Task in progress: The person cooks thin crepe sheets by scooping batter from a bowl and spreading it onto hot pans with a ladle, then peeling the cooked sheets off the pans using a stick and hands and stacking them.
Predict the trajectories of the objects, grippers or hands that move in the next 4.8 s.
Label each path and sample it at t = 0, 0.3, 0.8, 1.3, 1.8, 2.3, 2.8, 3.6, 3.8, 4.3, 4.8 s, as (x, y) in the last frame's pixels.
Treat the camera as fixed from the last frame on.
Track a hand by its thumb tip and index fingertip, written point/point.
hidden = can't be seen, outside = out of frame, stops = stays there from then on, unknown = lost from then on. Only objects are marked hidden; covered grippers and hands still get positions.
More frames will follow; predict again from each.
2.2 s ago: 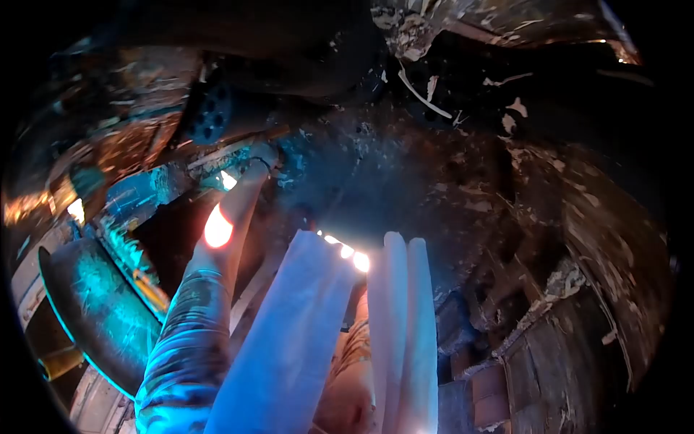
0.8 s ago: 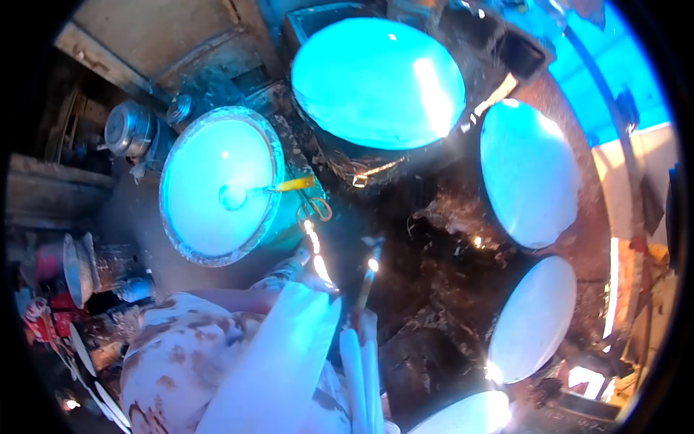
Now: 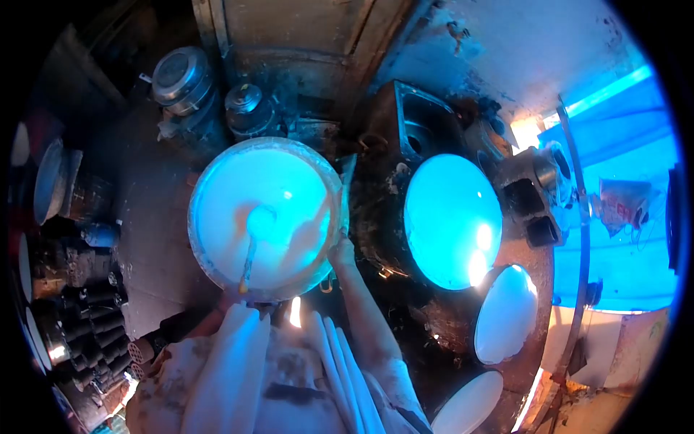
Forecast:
yellow-handled metal ladle: (253, 252) (252, 239) (285, 246) (283, 263) (278, 247) hidden hidden hidden hidden hidden hidden
long flat spreading stick: (346, 206) (350, 211) (390, 271) (382, 302) (454, 341) (481, 406) (508, 363) outside outside hidden outside
thin round crepe sheet: (505, 315) (505, 315) (505, 315) (505, 315) (505, 315) (505, 315) (503, 316) (490, 415) outside outside outside
left hand: (247, 287)/(242, 291) (250, 277)/(243, 276) (286, 274)/(280, 279) (284, 292)/(279, 297) (291, 258)/(282, 259) (301, 247)/(299, 258) (306, 264)/(308, 275) (343, 249)/(339, 256) (367, 272)/(362, 278) (377, 367)/(373, 368) (368, 390)/(365, 390)
right hand: (346, 235)/(353, 220) (347, 249)/(350, 231) (376, 320)/(381, 304) (368, 353)/(371, 336) (399, 367)/(400, 365) (465, 393)/(466, 391) (495, 354)/(492, 356) outside outside unknown

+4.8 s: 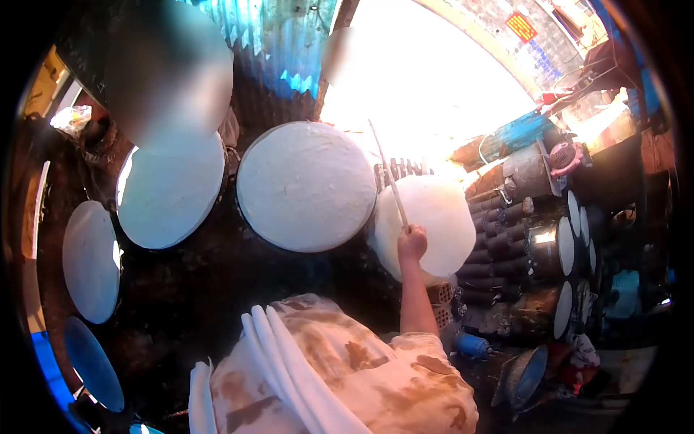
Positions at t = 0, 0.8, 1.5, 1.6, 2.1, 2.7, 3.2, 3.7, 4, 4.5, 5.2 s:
yellow-handled metal ladle: hidden outside outside outside outside outside outside outside (87, 404) (78, 361) (82, 383)
long flat spreading stick: (390, 182) (157, 301) outside outside outside outside outside outside (90, 367) (96, 350) (93, 355)
left hand: (194, 315)/(197, 319) outside outside outside outside outside outside outside (96, 406)/(90, 399) (94, 374)/(85, 368) (97, 391)/(88, 388)
right hand: (403, 229)/(404, 233) (196, 322)/(188, 313) (257, 425)/(254, 423) (260, 430)/(259, 427) outside outside outside (162, 425)/(150, 428) (113, 374)/(104, 367) (98, 353)/(98, 351) (93, 360)/(93, 356)

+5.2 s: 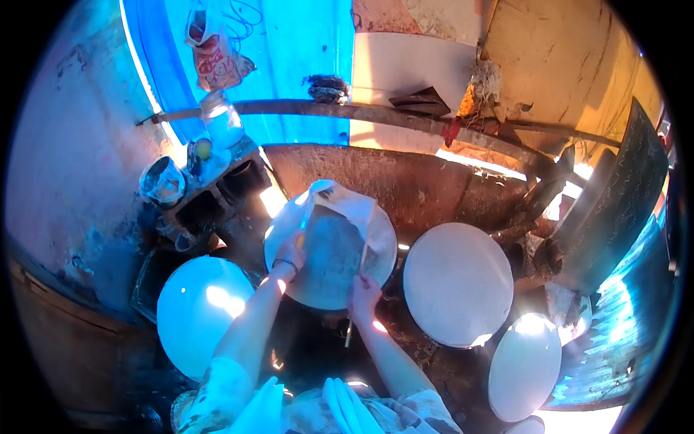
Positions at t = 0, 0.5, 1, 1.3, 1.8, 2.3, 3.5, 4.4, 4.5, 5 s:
yellow-handled metal ladle: (306, 218) (267, 269) (224, 303) (200, 319) (191, 315) (205, 321) (220, 324) (181, 398) (182, 399) (185, 382)
long flat spreading stick: (360, 273) (332, 252) (370, 241) (358, 253) (333, 249) (334, 266) (340, 286) (309, 316) (340, 322) (378, 306)
left hand: (299, 246)/(300, 227) (280, 308)/(270, 290) (248, 357)/(237, 332) (226, 360)/(217, 338) (225, 373)/(211, 343) (231, 384)/(224, 349) (241, 376)/(233, 345) (202, 433)/(196, 407) (201, 433)/(196, 407) (199, 416)/(198, 390)
right hand: (355, 272)/(356, 269) (353, 260)/(353, 256) (362, 253)/(362, 250) (368, 250)/(367, 247) (356, 254)/(354, 253) (369, 254)/(366, 255) (377, 289)/(368, 284) (313, 341)/(316, 339) (338, 338)/(338, 341) (374, 332)/(374, 331)

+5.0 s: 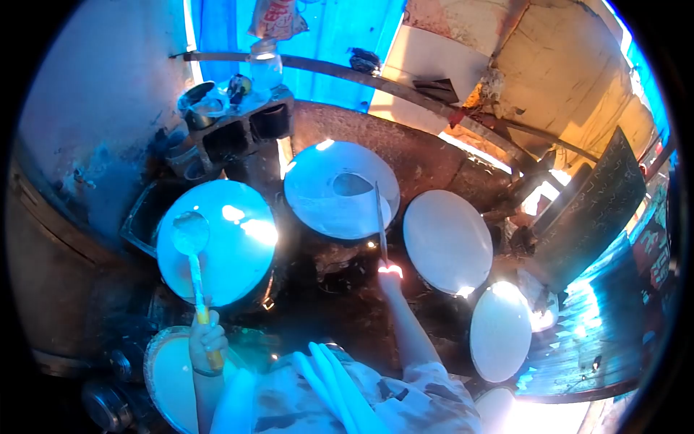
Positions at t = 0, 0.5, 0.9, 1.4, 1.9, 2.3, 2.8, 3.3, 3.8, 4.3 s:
yellow-handled metal ladle: (197, 282) (238, 259) (275, 259) (266, 259) (305, 204) (335, 222) (306, 193) (301, 204) (279, 265) (293, 222)
long flat spreading stick: (383, 239) (388, 209) (360, 224) (378, 229) (363, 211) (353, 209) (339, 206) (348, 219) (356, 230) (382, 271)
left hand: (206, 324)/(209, 294) (240, 301)/(246, 274) (269, 295)/(280, 273) (270, 309)/(275, 280) (292, 251)/(301, 224) (343, 242)/(333, 238) (305, 216)/(314, 208) (291, 241)/(308, 233) (278, 302)/(294, 294) (297, 267)/(305, 255)
right hand: (377, 261)/(376, 263) (388, 217)/(389, 216) (362, 220)/(362, 216) (371, 220)/(369, 219) (375, 223)/(371, 219) (351, 254)/(345, 257) (346, 223)/(341, 231) (389, 203)/(389, 200) (371, 238)/(370, 233) (391, 303)/(395, 293)

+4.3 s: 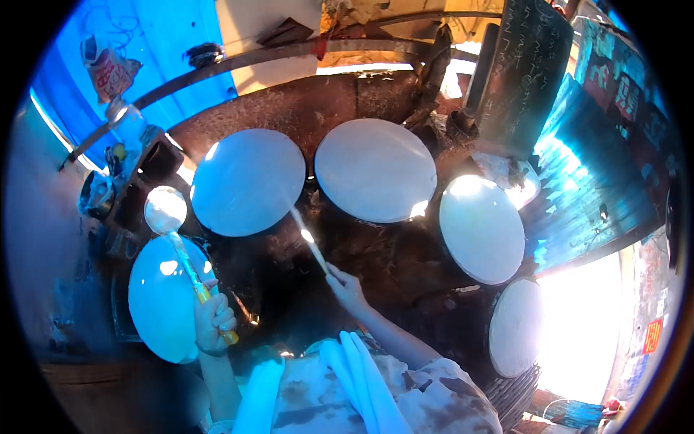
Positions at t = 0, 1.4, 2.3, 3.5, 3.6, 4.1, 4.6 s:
yellow-handled metal ladle: (186, 260) (319, 236) (385, 229) (375, 218) (358, 237) (306, 278) (427, 273)
long flat spreading stick: (311, 243) (383, 190) (425, 238) (436, 229) (438, 228) (435, 247) (482, 293)
left hand: (214, 296)/(216, 281) (340, 264)/(338, 249) (388, 256)/(394, 249) (366, 251)/(382, 242) (350, 270)/(367, 260) (293, 288)/(308, 277) (407, 308)/(425, 302)
right hand: (337, 269)/(338, 256) (395, 231)/(391, 219) (431, 254)/(430, 243) (434, 244)/(435, 238) (437, 244)/(439, 236) (427, 256)/(429, 247) (482, 313)/(481, 303)

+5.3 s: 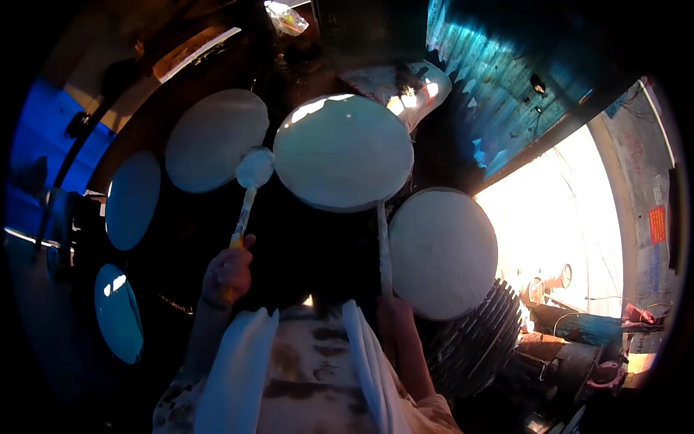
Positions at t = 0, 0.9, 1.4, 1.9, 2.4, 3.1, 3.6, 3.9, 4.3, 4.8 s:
yellow-handled metal ladle: (243, 217) (160, 298) (155, 265) (160, 239) (185, 230) (323, 224) (341, 235) (248, 260) (179, 382) (215, 393)
long flat spreading stick: (385, 266) (283, 217) (264, 166) (312, 52) (586, 120) (520, 390) (462, 383) (490, 358) (342, 278) (201, 332)
thin round crepe sheet: (343, 151) (343, 151) (343, 146) (361, 116) (507, 157) (520, 320) (478, 337) (478, 337) hidden hidden
left hand: (235, 246)/(252, 235) (171, 321)/(172, 309) (166, 290)/(167, 276) (170, 268)/(173, 252) (186, 259)/(196, 246) (292, 243)/(319, 242) (331, 257)/(359, 250) (248, 297)/(266, 282) (199, 394)/(197, 385) (232, 394)/(231, 394)
right hand: (385, 296)/(375, 299) (275, 221)/(279, 222) (288, 184)/(298, 177) (365, 81)/(370, 83) (547, 148)/(549, 158) (501, 379)/(500, 378) (455, 393)/(441, 393) (484, 347)/(480, 346) (328, 278)/(335, 264) (234, 351)/(229, 341)

